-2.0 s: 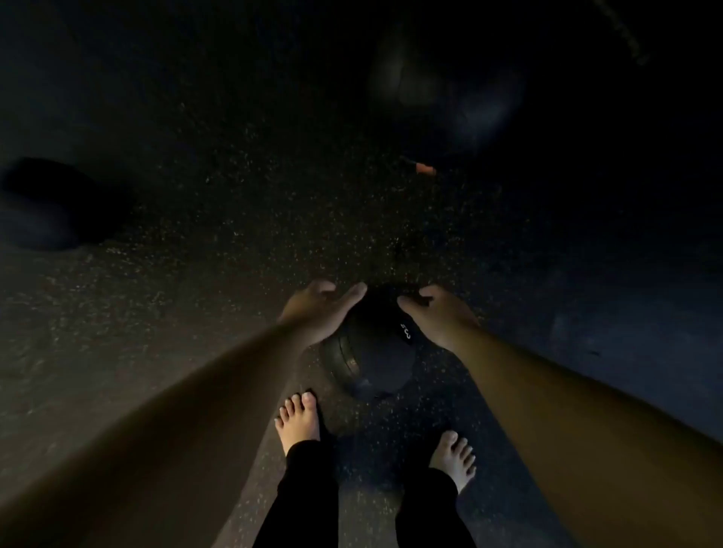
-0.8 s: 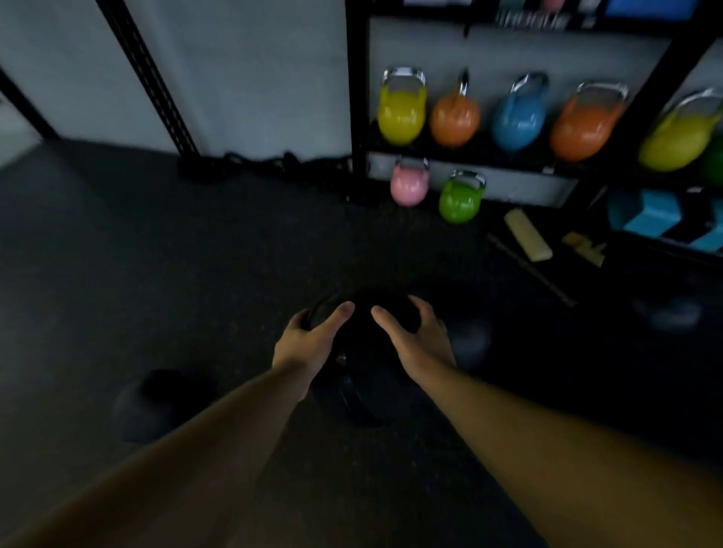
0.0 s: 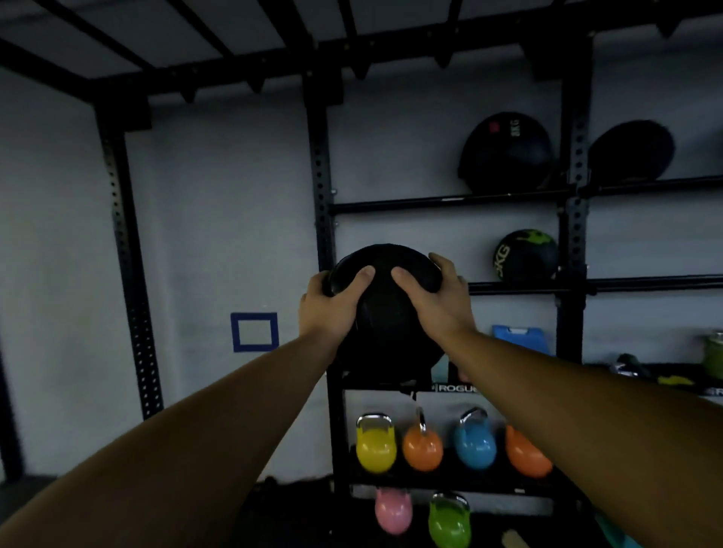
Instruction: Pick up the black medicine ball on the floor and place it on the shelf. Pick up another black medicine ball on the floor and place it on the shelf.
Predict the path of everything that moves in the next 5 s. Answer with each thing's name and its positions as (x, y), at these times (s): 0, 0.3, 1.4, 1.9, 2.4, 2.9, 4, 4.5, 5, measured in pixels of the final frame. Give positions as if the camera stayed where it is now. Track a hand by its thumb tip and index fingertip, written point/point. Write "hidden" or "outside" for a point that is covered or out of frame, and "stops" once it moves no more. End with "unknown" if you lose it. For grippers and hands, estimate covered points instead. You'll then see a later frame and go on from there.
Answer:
small black medicine ball: (384, 314) (379, 270) (360, 276) stops
left hand: (370, 267)/(338, 269) (370, 238)/(341, 239) (364, 271)/(357, 253) (362, 277)/(353, 261) (381, 282)/(370, 275) (395, 306)/(383, 296) (479, 547)/(458, 534) outside outside
right hand: (398, 268)/(428, 250) (387, 238)/(406, 223) (370, 258)/(377, 254) (364, 268)/(374, 259) (396, 275)/(404, 270) (424, 297)/(435, 286) outside/(508, 538) outside outside

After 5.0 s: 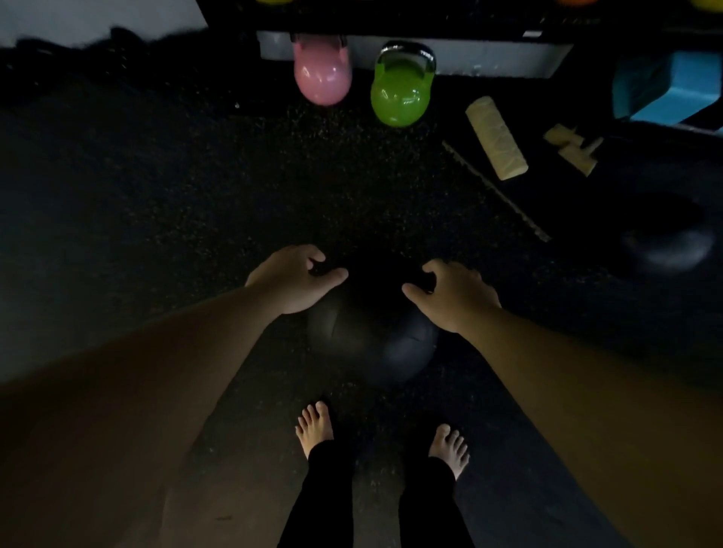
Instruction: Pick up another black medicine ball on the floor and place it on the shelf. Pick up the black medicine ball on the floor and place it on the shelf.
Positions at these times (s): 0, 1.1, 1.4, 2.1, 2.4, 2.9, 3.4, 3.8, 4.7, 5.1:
large black medicine ball: (373, 319) (373, 316) (375, 319) (327, 195) hidden hidden hidden hidden hidden hidden
left hand: (349, 270)/(323, 258) (331, 270)/(329, 289) (335, 272)/(331, 291) (250, 128)/(234, 142) unknown
right hand: (403, 283)/(424, 264) (377, 279)/(411, 258) (381, 287)/(413, 263) (343, 157)/(409, 104) unknown

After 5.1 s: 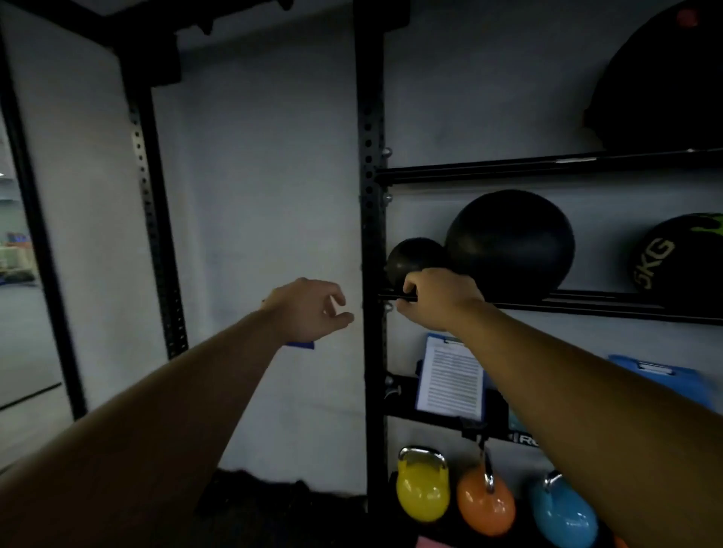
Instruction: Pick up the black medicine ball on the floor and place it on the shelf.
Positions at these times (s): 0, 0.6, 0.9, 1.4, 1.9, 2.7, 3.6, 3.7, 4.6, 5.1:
left hand: (347, 318)/(336, 309) outside unknown
right hand: (393, 303)/(404, 295) outside/(149, 501) outside unknown

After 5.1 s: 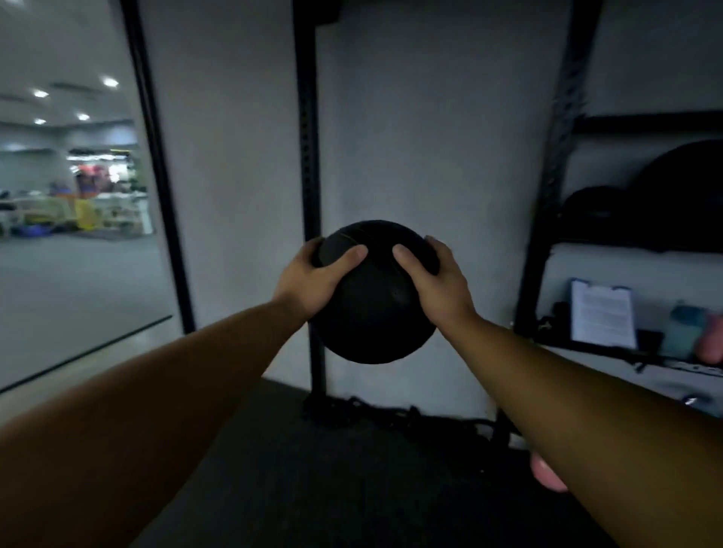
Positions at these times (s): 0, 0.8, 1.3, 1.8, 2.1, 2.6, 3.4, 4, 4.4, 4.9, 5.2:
matte black medicine ball: (374, 292) (706, 168) (667, 151) (651, 90) (618, 96) (620, 104) (636, 111) (636, 111) hidden hidden hidden
left hand: (366, 246)/(339, 243) (714, 124)/(644, 127) (669, 117)/(635, 116) (656, 60)/(623, 59) (618, 66)/(594, 70) (638, 85)/(617, 66) (629, 151)/(616, 155) outside outside outside outside
right hand: (398, 246)/(421, 235) outside (695, 116)/(720, 105) (679, 55)/(699, 40) (641, 65)/(646, 57) (637, 78)/(637, 65) (663, 136)/(675, 143) outside outside outside outside

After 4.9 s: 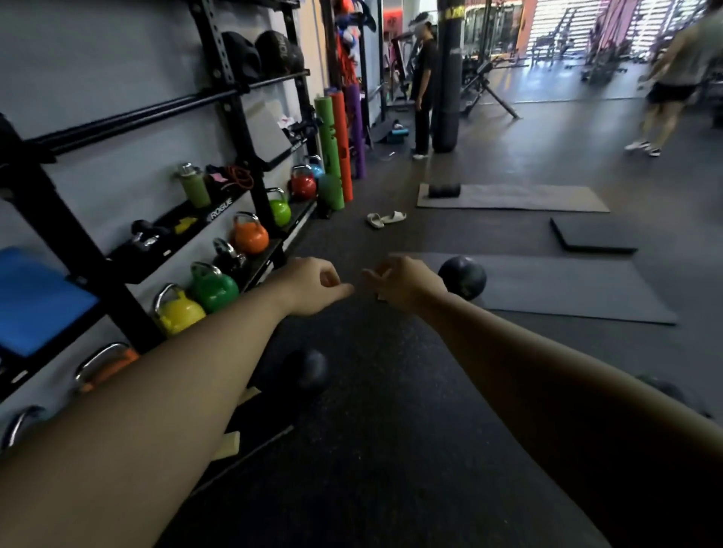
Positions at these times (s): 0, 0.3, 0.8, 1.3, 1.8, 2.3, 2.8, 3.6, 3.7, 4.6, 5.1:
black paneled medicine ball: (303, 372) (303, 372) (303, 372) (303, 372) (303, 372) (300, 363) (262, 273) (179, 74) (153, 56) (52, 74) (96, 66)
left hand: (354, 289)/(336, 292) (323, 261)/(309, 266) (279, 249)/(267, 255) (273, 278)/(266, 284) (286, 351)/(278, 365) (281, 351)/(276, 374) (249, 268)/(237, 280) (151, 59)/(123, 60) (126, 37)/(91, 36) (68, 81)/(33, 52) (168, 100)/(153, 101)
right hand: (357, 270)/(375, 283) (320, 255)/(336, 263) (284, 237)/(295, 242) (284, 271)/(291, 275) (291, 339)/(300, 338) (289, 343)/(296, 344) (261, 255)/(265, 254) (175, 57)/(168, 49) (150, 39)/(144, 28) (57, 70)/(56, 54) (182, 94)/(180, 80)

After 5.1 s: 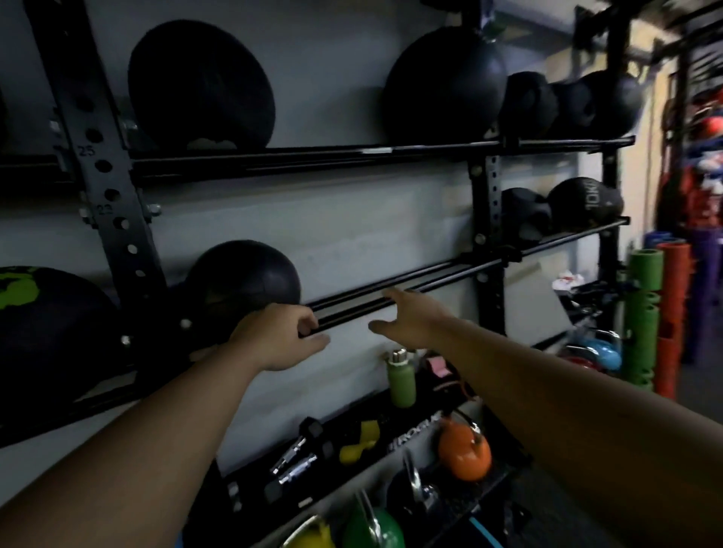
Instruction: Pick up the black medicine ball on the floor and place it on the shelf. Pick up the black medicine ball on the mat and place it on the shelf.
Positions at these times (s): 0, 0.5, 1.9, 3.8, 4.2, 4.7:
left hand: (331, 339)/(315, 332) outside/(687, 521) outside outside outside outside
right hand: (368, 321)/(384, 289) outside unknown

